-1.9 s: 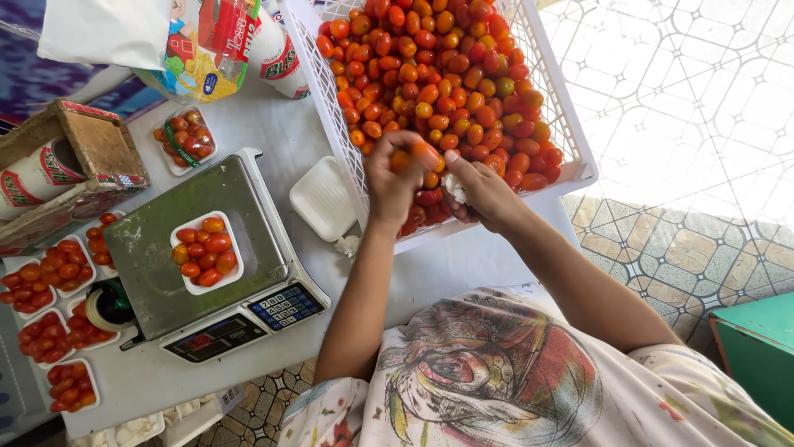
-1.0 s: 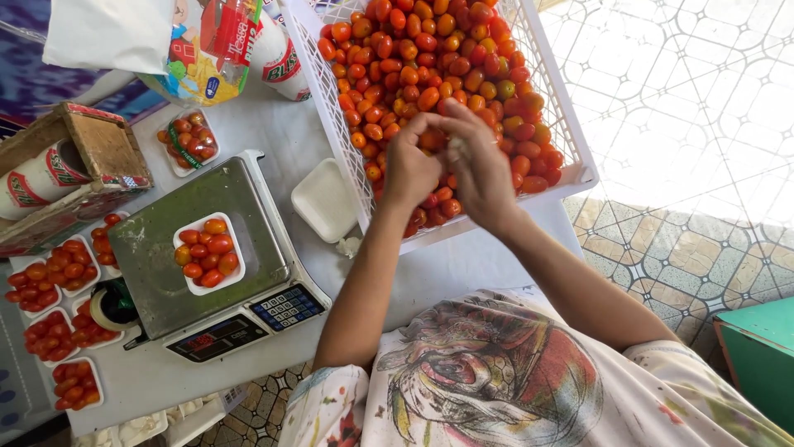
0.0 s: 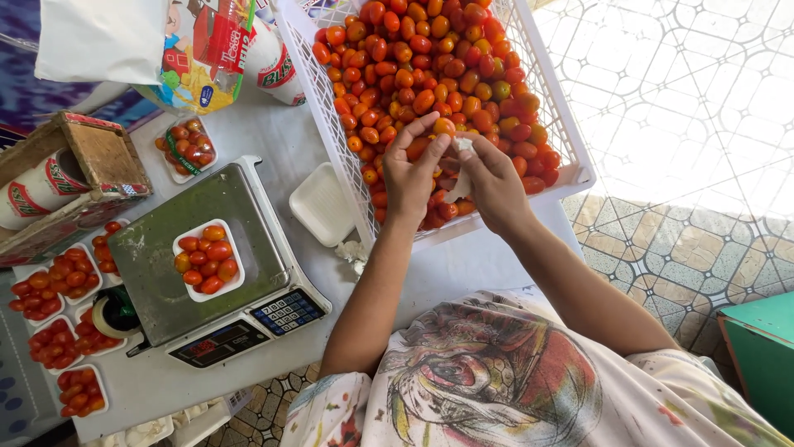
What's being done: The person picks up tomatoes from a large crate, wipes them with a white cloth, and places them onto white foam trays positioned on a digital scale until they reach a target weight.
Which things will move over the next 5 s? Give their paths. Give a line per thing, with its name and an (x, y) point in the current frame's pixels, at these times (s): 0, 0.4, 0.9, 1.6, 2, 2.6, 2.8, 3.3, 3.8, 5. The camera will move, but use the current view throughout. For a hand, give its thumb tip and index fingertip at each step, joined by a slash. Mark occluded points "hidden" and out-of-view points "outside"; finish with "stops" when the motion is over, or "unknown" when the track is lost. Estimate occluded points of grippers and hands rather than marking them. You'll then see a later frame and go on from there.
crumpled white cloth: (462, 168) (500, 154) (535, 159) (466, 146) (450, 165) (377, 251) (358, 247) (322, 307) (296, 340) (270, 317)
handful of cherry tomatoes: (432, 137) (449, 135) (452, 159) (457, 189) (426, 204) (369, 256) (348, 273) (291, 308) (265, 334) (235, 337)
red cherry tomato: hidden hidden hidden (474, 180) (436, 194) (362, 259) (348, 269) (292, 309) (264, 336) (242, 328)
left hand: (451, 135)/(441, 114) (457, 100)/(469, 102) (513, 85)/(513, 67) (477, 191)/(469, 174) (449, 204)/(433, 186) (381, 255)/(375, 220) (363, 269)/(349, 246) (311, 307)/(300, 298) (278, 330)/(271, 326) (246, 336)/(241, 321)
right hand: (455, 147)/(444, 144) (509, 133)/(493, 122) (537, 162)/(519, 140) (472, 149)/(468, 159) (459, 159)/(446, 175) (382, 260)/(365, 230) (367, 242)/(375, 268) (302, 285)/(303, 301) (269, 312)/(273, 324) (255, 309)/(255, 303)

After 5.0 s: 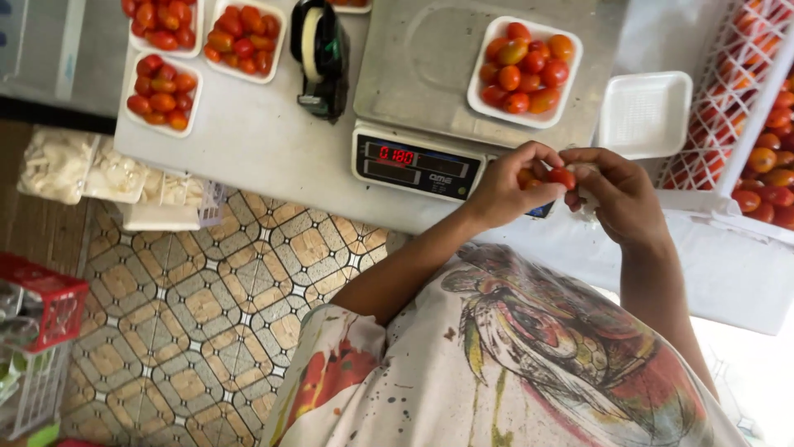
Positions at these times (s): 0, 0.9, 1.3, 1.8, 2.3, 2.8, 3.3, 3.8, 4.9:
crumpled white cloth: (583, 189) (562, 26) (563, 71) (564, 131) (566, 194) (577, 127) (575, 74) (582, 83) (561, 90)
handful of cherry tomatoes: (528, 180) (471, 189) (480, 191) (503, 215) (503, 196) (492, 218) (488, 212) (492, 217) (511, 194)
red cherry tomato: (561, 179) (538, 29) (548, 25) stops
orange cherry tomato: hidden hidden hidden hidden (530, 194) (544, 125) (531, 84) (534, 85) (540, 87)
left hand: (562, 190)/(560, 171) (486, 155)/(483, 174) (494, 154)/(492, 177) (515, 188)/(529, 199) (537, 207)/(524, 190) (515, 186)/(518, 174) (510, 183)/(515, 174) (514, 190)/(521, 180) (518, 199)/(527, 192)
right hand: (576, 169)/(562, 160) (540, 36)/(534, 25) outside (581, 95)/(578, 94) (544, 213)/(538, 185) (546, 137)/(556, 116) (529, 95)/(544, 72) (527, 103)/(559, 76) (538, 95)/(538, 76)

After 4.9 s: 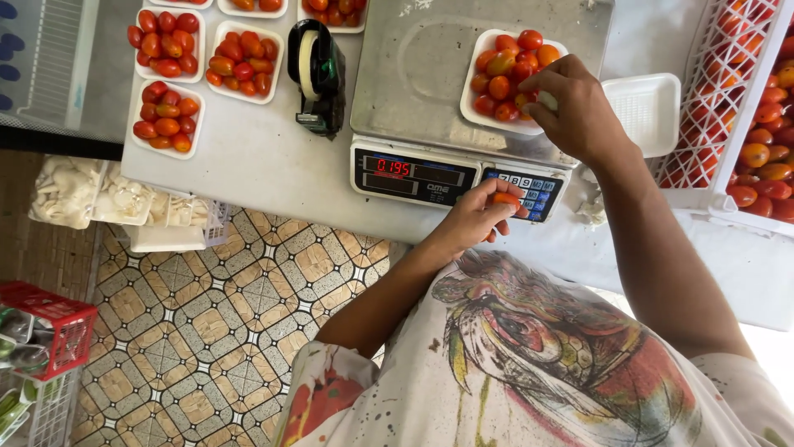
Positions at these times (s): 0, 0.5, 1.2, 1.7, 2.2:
crumpled white cloth: (546, 99) (541, 98) (537, 204) (534, 200) (538, 184)
handful of cherry tomatoes: (505, 202) (506, 203) (495, 188) (496, 173) (499, 176)
left hand: (512, 206)/(520, 200) (513, 208)/(521, 202) (493, 165)/(502, 164) (474, 153)/(485, 148) (510, 179)/(502, 164)
right hand: (523, 106)/(522, 87) (511, 111)/(526, 88) (513, 206)/(515, 196) (505, 210)/(506, 186) (506, 190)/(513, 160)

